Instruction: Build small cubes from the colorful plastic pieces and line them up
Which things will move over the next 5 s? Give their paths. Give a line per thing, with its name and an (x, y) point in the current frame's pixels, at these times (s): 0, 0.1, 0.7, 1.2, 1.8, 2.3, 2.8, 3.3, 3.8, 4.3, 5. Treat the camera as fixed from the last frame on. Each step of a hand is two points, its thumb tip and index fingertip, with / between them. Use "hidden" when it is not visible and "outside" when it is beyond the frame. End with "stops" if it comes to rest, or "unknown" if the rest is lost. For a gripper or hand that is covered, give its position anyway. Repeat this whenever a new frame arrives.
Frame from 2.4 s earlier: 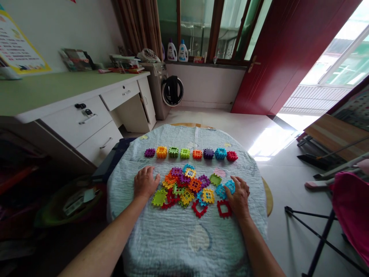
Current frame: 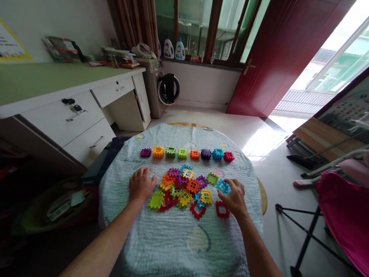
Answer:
light blue plastic square piece: (223, 186) (229, 187) (228, 187) (231, 184) (229, 184) (222, 186) (220, 188) (220, 189) (224, 190) (233, 186) (233, 186)
right hand: (221, 188)/(224, 182) (228, 185)/(232, 179) (226, 189)/(230, 182) (228, 186)/(231, 178) (228, 187)/(231, 178) (226, 187)/(232, 180) (221, 191)/(221, 181) (222, 188)/(222, 180) (221, 192)/(224, 184) (230, 187)/(235, 181) (230, 189)/(233, 182)

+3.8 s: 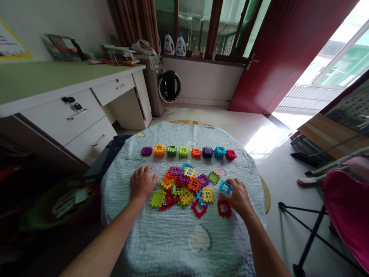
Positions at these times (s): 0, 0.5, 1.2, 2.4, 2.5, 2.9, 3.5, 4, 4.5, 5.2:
light blue plastic square piece: (225, 189) (235, 185) (235, 185) (221, 150) stops
light blue plastic square piece: (226, 187) (235, 183) (235, 184) (221, 149) stops
right hand: (223, 191)/(225, 183) (232, 186)/(237, 180) (232, 188)/(235, 180) (223, 153)/(221, 146) (223, 152)/(221, 145) (222, 152)/(220, 142) (226, 176)/(224, 174) (225, 177)/(222, 176) (223, 176)/(223, 176) (221, 175)/(223, 175)

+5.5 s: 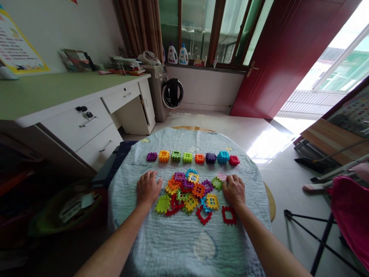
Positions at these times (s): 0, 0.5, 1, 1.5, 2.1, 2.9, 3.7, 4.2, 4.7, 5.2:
solid green plastic square piece: (217, 183) (217, 182) (222, 178) (227, 181) (227, 182) (210, 166) (203, 184) (216, 182) (185, 184) (182, 184)
right hand: (227, 182)/(227, 182) (222, 181)/(225, 182) (222, 182)/(221, 177) (228, 180)/(231, 176) (224, 182)/(228, 176) (207, 169)/(209, 161) (203, 188)/(201, 178) (215, 185)/(214, 176) (184, 189)/(182, 180) (183, 203)/(179, 198)

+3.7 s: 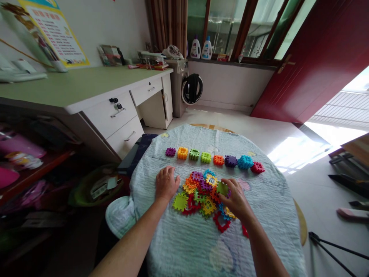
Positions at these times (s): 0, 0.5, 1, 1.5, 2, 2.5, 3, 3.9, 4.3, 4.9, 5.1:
solid green plastic square piece: (222, 189) (237, 188) (204, 186) (201, 185) (201, 185) (200, 186) (199, 187) (201, 183) (207, 155) (195, 151) (194, 152)
green plastic window piece: (199, 197) (199, 197) (199, 197) (199, 197) (206, 203) (209, 201) (199, 185) (201, 180) (207, 154) (195, 150) (194, 151)
left hand: (177, 176)/(175, 169) (177, 176)/(175, 169) (177, 176)/(175, 169) (177, 176)/(177, 172) (197, 188)/(201, 178) (186, 184)/(189, 176) (180, 181)/(183, 178) stops
right hand: (223, 193)/(221, 181) (235, 192)/(235, 182) (203, 191)/(201, 181) (200, 205)/(197, 199) (210, 204)/(205, 203) (208, 208)/(210, 195) (201, 192)/(199, 179) (200, 187)/(201, 175) (207, 159)/(208, 151) (193, 155)/(195, 148) (193, 156)/(195, 148)

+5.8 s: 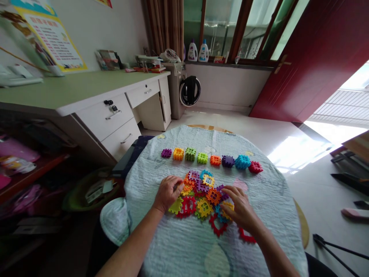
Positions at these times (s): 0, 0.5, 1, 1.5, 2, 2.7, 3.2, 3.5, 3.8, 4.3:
orange plastic lattice piece: (213, 196) (213, 196) (211, 201) (229, 193) (231, 192) (237, 191) stops
yellow plastic window piece: (227, 209) (227, 209) (227, 209) (227, 209) (227, 209) (227, 209) (227, 209) (227, 209) (236, 209) (231, 210)
left hand: (183, 185)/(184, 184) (181, 183)/(178, 191) (180, 183)/(178, 187) (179, 183)/(178, 187) (185, 190)/(184, 185) (191, 207)/(192, 198) (196, 210)/(196, 207) (181, 195)/(183, 195) (172, 188)/(175, 187) (172, 189)/(175, 188)
right hand: (221, 204)/(219, 192) (224, 207)/(220, 203) (215, 208)/(210, 202) (232, 194)/(231, 186) (225, 211)/(217, 204) (224, 203)/(219, 196) (235, 200)/(228, 195) (242, 199)/(237, 199) (234, 211)/(230, 207) (224, 209)/(220, 205)

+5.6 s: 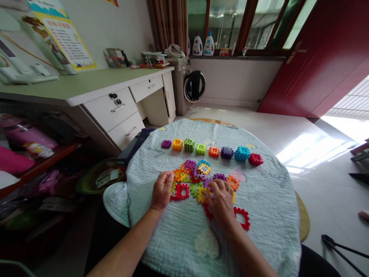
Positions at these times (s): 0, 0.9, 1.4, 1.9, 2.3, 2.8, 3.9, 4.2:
yellow plastic window piece: (232, 197) (224, 191) (222, 194) (222, 194) (222, 197) (204, 194) (204, 194) (183, 160)
yellow plastic lattice piece: (202, 195) (204, 195) (204, 195) (204, 195) (204, 195) (202, 197) (204, 196) (183, 162)
left hand: (172, 175)/(174, 177) (173, 175)/(175, 176) (173, 175)/(175, 177) (173, 175)/(175, 177) (173, 175)/(175, 177) (173, 176)/(174, 177) (202, 202)/(204, 192) (183, 167)/(184, 157)
right hand: (208, 189)/(208, 186) (228, 191)/(226, 185) (226, 201)/(219, 188) (225, 202)/(219, 190) (224, 204)/(221, 197) (202, 203)/(202, 191) (224, 185)/(222, 179) (223, 185)/(222, 178)

